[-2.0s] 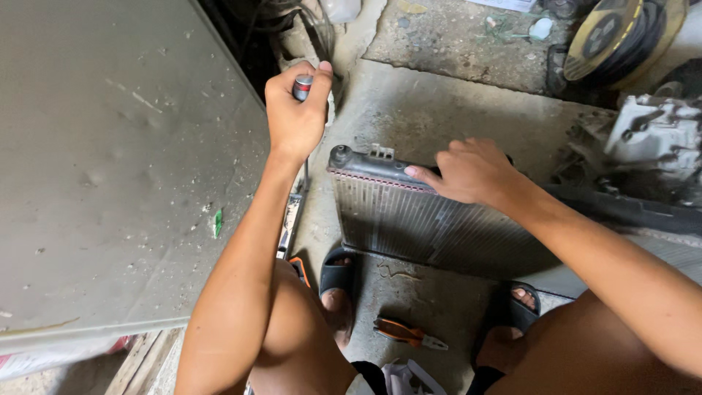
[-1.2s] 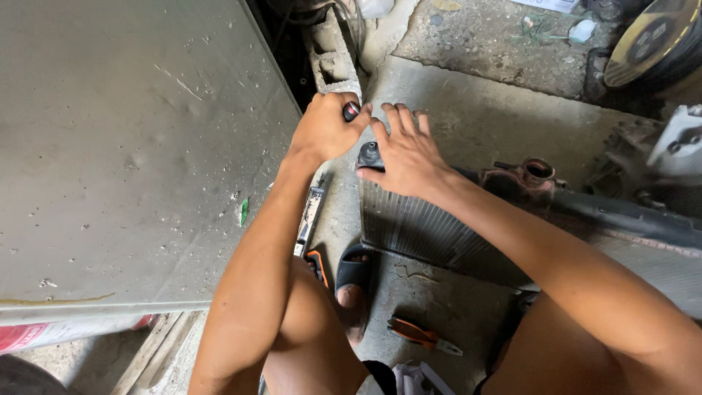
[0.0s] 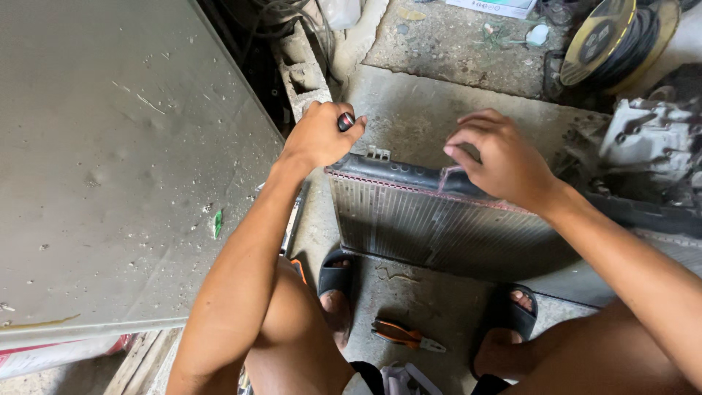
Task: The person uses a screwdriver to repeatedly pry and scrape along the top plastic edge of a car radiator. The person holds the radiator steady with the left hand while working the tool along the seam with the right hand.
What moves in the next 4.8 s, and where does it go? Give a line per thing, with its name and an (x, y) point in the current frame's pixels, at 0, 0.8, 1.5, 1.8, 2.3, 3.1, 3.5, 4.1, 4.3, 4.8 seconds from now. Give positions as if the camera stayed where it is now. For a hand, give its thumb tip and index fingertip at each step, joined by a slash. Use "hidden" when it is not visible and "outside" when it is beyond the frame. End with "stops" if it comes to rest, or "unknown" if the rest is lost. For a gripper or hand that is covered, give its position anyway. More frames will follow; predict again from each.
screwdriver with black and red handle: (343, 127) (481, 103) (568, 61) (580, 82) (618, 68) (607, 79) (555, 40) (522, 45) (516, 51) (491, 46)
left hand: (363, 121)/(351, 132) (521, 68)/(505, 97) (615, 25)/(591, 51) (625, 52)/(600, 77) (669, 33)/(638, 58) (659, 48)/(622, 78) outside/(573, 21) outside/(556, 8) outside/(549, 8) outside/(494, 10)
right hand: (445, 155)/(451, 146) (509, 140)/(505, 118) (531, 148)/(525, 111) (530, 142)/(526, 119) (543, 135)/(540, 122) (541, 134)/(540, 112) (519, 132)/(545, 130) (497, 125)/(527, 126) (499, 122)/(526, 122) (510, 128)/(526, 129)

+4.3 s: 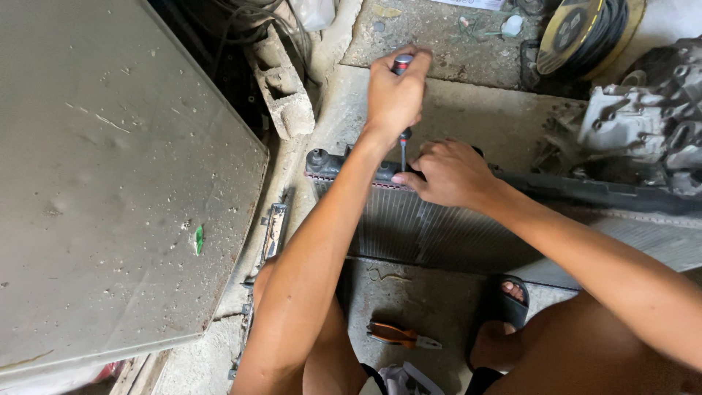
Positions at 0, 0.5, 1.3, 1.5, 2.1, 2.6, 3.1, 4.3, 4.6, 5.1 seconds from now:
screwdriver with black and red handle: (403, 112) (357, 126) (411, 122) (410, 119) (402, 95) (405, 90) (410, 84) (412, 66) (416, 65) (421, 79)
left hand: (423, 56)/(427, 70) (355, 63)/(353, 92) (459, 77)/(442, 114) (455, 82)/(439, 115) (436, 22)/(422, 64) (439, 14)/(431, 51) outside/(435, 46) outside/(441, 27) outside/(444, 21) outside/(458, 31)
right hand: (395, 182)/(425, 177) (402, 190)/(426, 183) (418, 193)/(423, 179) (417, 195)/(421, 180) (402, 184)/(428, 177) (403, 180)/(430, 174) (405, 175)/(433, 169) (409, 184)/(437, 170) (406, 180)/(440, 171) (409, 185)/(443, 179)

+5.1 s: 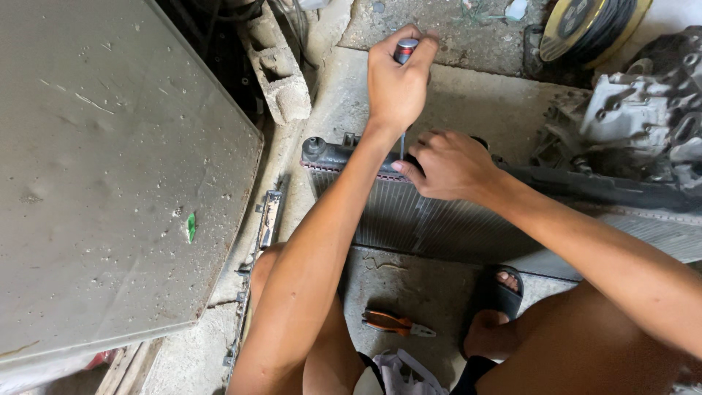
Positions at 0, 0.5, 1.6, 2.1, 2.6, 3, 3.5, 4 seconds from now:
left hand: (431, 37)/(427, 63) (430, 35)/(422, 60) (431, 62)/(418, 87) (426, 46)/(420, 69) (426, 43)/(423, 63) (431, 39)/(422, 65) (429, 57)/(417, 84) (431, 54)/(422, 78)

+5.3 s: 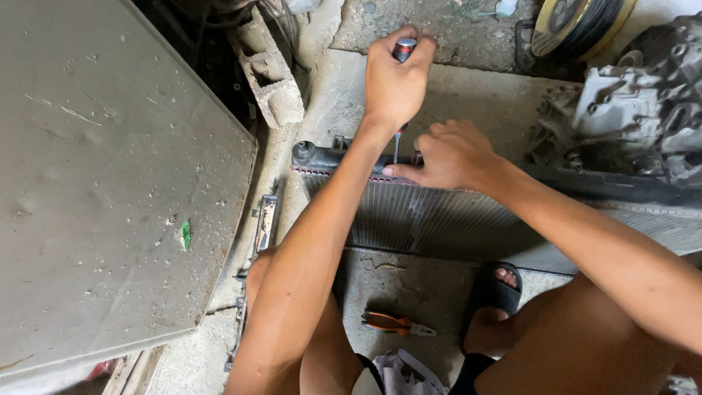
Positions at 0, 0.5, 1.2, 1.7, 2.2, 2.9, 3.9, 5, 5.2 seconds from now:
screwdriver with black and red handle: (400, 97) (397, 92) (408, 97) (406, 95) (401, 93) (395, 91) (386, 94) (389, 83) (391, 82)
left hand: (428, 35)/(421, 65) (431, 42)/(416, 73) (437, 75)/(424, 14) (460, 75)/(478, 17) (471, 50)/outside (468, 40)/outside (447, 20)/outside (439, 5)/(420, 3) (440, 6)/(422, 5)
right hand: (391, 181)/(441, 164) (391, 180)/(439, 156) (389, 182)/(395, 142) (387, 178)/(390, 138) (388, 173)/(402, 141) (381, 171)/(395, 133) (381, 177)/(428, 151) (381, 165)/(432, 150) (382, 165)/(433, 151)

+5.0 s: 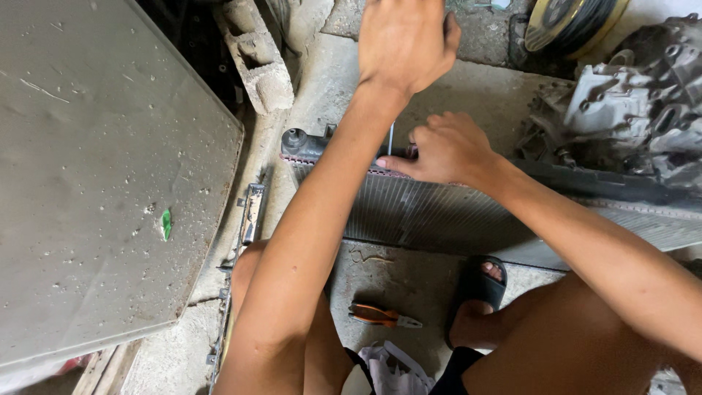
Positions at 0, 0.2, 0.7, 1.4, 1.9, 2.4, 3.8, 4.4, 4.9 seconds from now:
screwdriver with black and red handle: (396, 90) (397, 89) (397, 88) (398, 91) (412, 102) (406, 126) (401, 114) stops
left hand: (451, 16)/(432, 12) (452, 16)/(433, 14) (449, 16)/(433, 16) (449, 18)/(433, 17) (478, 35)/(460, 40) (460, 68)/(449, 75) (449, 45)/(435, 47) (458, 60)/(445, 66) (460, 54)/(449, 56)
right hand: (384, 170)/(434, 157) (385, 170)/(435, 158) (385, 170)/(436, 159) (387, 175)/(437, 160) (386, 177)/(425, 153) (384, 180)/(390, 138) (390, 201)/(427, 171) (386, 176)/(391, 136) (383, 179)/(386, 144)

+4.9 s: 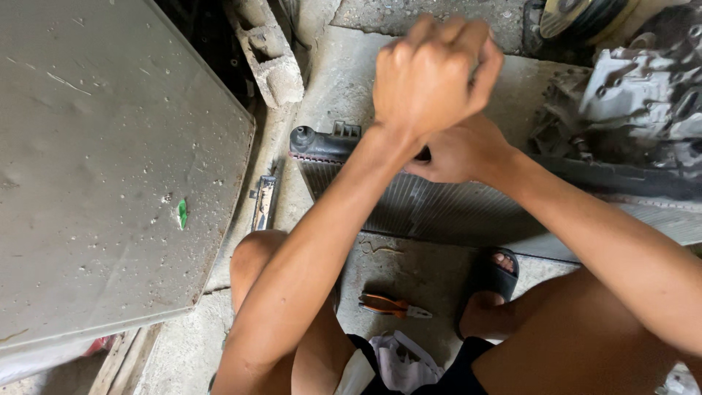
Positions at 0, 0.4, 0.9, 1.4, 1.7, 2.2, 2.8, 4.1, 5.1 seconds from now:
screwdriver with black and red handle: (419, 101) (404, 109) (408, 104) (410, 116) (399, 86) (393, 108) (379, 73) (385, 95) (425, 77)
left hand: (483, 38)/(471, 41) (447, 34)/(437, 39) (460, 46)/(449, 50) (467, 65)/(454, 70) (440, 49)/(434, 71) (426, 72)/(415, 105) (403, 9)/(402, 37) (408, 21)/(410, 40) (459, 45)/(440, 74)
right hand: (400, 166)/(403, 131) (396, 163)/(433, 148) (390, 162)/(398, 124) (393, 165)/(396, 132) (391, 168)/(422, 146) (400, 156)/(406, 136) (384, 162)/(412, 142) (389, 166)/(423, 143) (412, 151)/(410, 132)

